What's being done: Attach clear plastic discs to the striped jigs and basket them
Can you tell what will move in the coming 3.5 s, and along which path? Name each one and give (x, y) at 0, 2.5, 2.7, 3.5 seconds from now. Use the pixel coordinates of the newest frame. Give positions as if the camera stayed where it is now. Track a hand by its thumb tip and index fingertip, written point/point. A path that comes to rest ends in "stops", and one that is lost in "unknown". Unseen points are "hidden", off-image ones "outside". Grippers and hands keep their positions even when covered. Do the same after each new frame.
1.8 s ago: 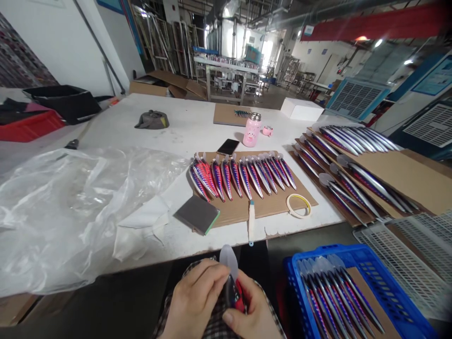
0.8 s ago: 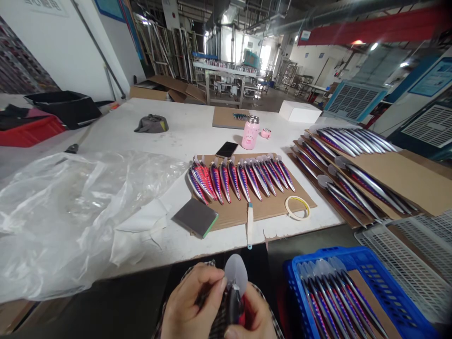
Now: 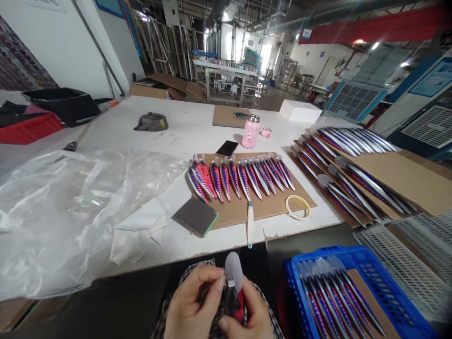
striped fishing jig with clear plastic disc: (232, 297) (237, 310) (236, 309) (233, 306)
right hand: (219, 322)/(227, 274) (224, 330)/(233, 283) (225, 333)/(233, 282) (220, 333)/(227, 282)

